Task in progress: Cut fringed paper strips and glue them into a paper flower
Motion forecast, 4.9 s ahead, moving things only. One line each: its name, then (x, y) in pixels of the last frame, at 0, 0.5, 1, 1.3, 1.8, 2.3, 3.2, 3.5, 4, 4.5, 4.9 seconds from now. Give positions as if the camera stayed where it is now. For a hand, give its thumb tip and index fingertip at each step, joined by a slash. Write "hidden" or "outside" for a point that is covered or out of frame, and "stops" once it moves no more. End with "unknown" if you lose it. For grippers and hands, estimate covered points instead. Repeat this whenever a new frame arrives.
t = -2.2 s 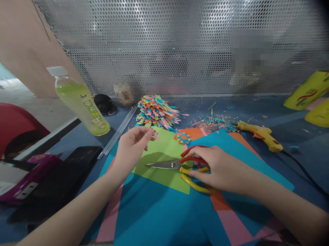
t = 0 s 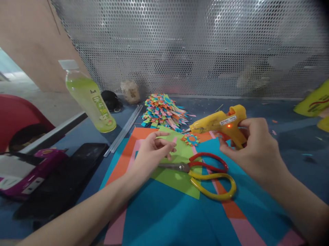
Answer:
yellow hot glue gun: (224, 124) (219, 127) (216, 129) stops
right hand: (221, 139)/(236, 129) (219, 142)/(231, 135) (219, 143)/(228, 139) (220, 142)/(229, 137) (221, 143)/(229, 139) (222, 143)/(228, 140) (223, 144)/(230, 140) (225, 144)/(231, 142) (224, 144)/(230, 141) (225, 144)/(231, 141) (218, 144)/(231, 139)

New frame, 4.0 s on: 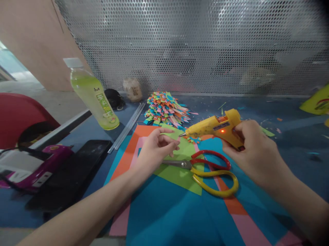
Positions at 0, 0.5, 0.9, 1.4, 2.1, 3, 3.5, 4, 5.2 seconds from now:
yellow hot glue gun: (220, 126) (220, 126) (220, 126) (239, 130) (259, 134) stops
small pink paper strip: (178, 139) (179, 139) (178, 140) (177, 138) (174, 137) (187, 145) (190, 153) (191, 153) (189, 157)
multicolored paper flower: (194, 139) (194, 139) (194, 139) (194, 139) (190, 137) (203, 134) (202, 138) (207, 138) (212, 142)
left hand: (181, 141)/(173, 134) (182, 140)/(173, 133) (182, 141)/(173, 134) (181, 140)/(173, 134) (178, 137)/(171, 134) (190, 147)/(186, 136) (194, 148)/(190, 138) (193, 147)/(191, 137) (195, 151)/(192, 136)

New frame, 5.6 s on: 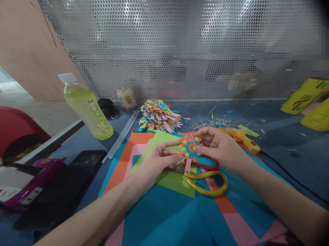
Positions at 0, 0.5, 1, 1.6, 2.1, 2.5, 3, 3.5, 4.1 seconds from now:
small pink paper strip: (181, 162) (181, 162) (180, 166) (180, 167) (180, 166) (183, 165) (185, 166) (183, 165) (182, 169)
left hand: (186, 155)/(182, 143) (186, 156)/(182, 145) (188, 159)/(185, 144) (188, 158)/(185, 142) (188, 157)/(184, 141) (189, 157)/(186, 140) (180, 164)/(184, 140) (176, 158)/(184, 140) (190, 157)/(183, 139)

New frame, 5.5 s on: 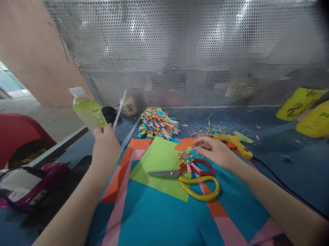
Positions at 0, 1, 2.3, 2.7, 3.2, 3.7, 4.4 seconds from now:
yellow hot glue gun: (236, 143) (236, 143) (236, 143) (236, 143) (227, 138) (221, 124) (173, 140)
long translucent glue stick: (118, 113) (227, 145) (203, 133) (243, 139) (244, 133) (231, 126) (161, 176)
left hand: (116, 132)/(120, 127) (166, 163)/(181, 151) (167, 153)/(173, 147) (173, 159)/(174, 144) (163, 150)/(166, 151) (168, 155)/(170, 153) (189, 151)/(187, 148)
right hand: (194, 149)/(193, 147) (191, 153)/(188, 150) (199, 143)/(201, 146) (206, 134)/(195, 137) (222, 141)/(234, 133) (218, 133)/(234, 126) (182, 146)/(193, 144)

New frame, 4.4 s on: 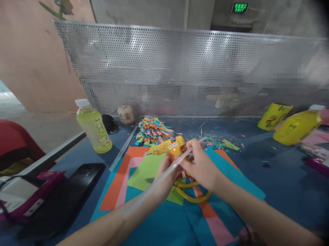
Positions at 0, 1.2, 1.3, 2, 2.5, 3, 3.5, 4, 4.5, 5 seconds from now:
yellow hot glue gun: (172, 148) (170, 152) (169, 151) (169, 152) (170, 153) (170, 154) (168, 156) (167, 157) (172, 156) (175, 157)
long translucent glue stick: (162, 179) (239, 149) (239, 149) (232, 151) (231, 152) (230, 157) stops
left hand: (185, 157)/(183, 155) (183, 161)/(180, 160) (182, 161)/(179, 161) (188, 165)/(179, 158) (188, 168)/(179, 159) (189, 171)/(178, 161) (187, 175)/(177, 162) (187, 174)/(176, 161) (190, 175)/(180, 159) (192, 178)/(182, 165)
right hand: (180, 153)/(188, 152) (212, 129)/(215, 144) (214, 132)/(217, 146) (215, 138)/(219, 150) (214, 139)/(218, 153) (212, 148)/(216, 157) (210, 146)/(214, 156) (204, 142)/(211, 155) (205, 142)/(210, 154) (210, 141)/(211, 154)

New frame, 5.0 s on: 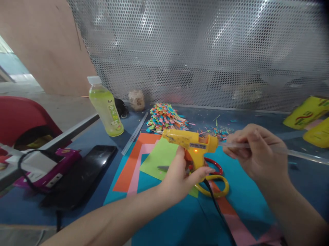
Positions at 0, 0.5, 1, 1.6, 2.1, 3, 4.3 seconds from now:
yellow hot glue gun: (196, 146) (199, 145) (203, 149) (207, 153) (202, 146) (262, 137) hidden
long translucent glue stick: (278, 150) (287, 160) (298, 183) (323, 195) (300, 195) outside hidden
left hand: (214, 170)/(199, 155) (218, 172)/(202, 153) (219, 177)/(205, 160) (221, 181)/(209, 158) (217, 170)/(204, 155) (218, 189)/(206, 197) (216, 191)/(203, 196)
right hand: (248, 130)/(246, 145) (254, 138)/(243, 143) (246, 161)/(231, 133) (254, 161)/(236, 132) (205, 189)/(199, 170) (264, 157)/(268, 170) unknown

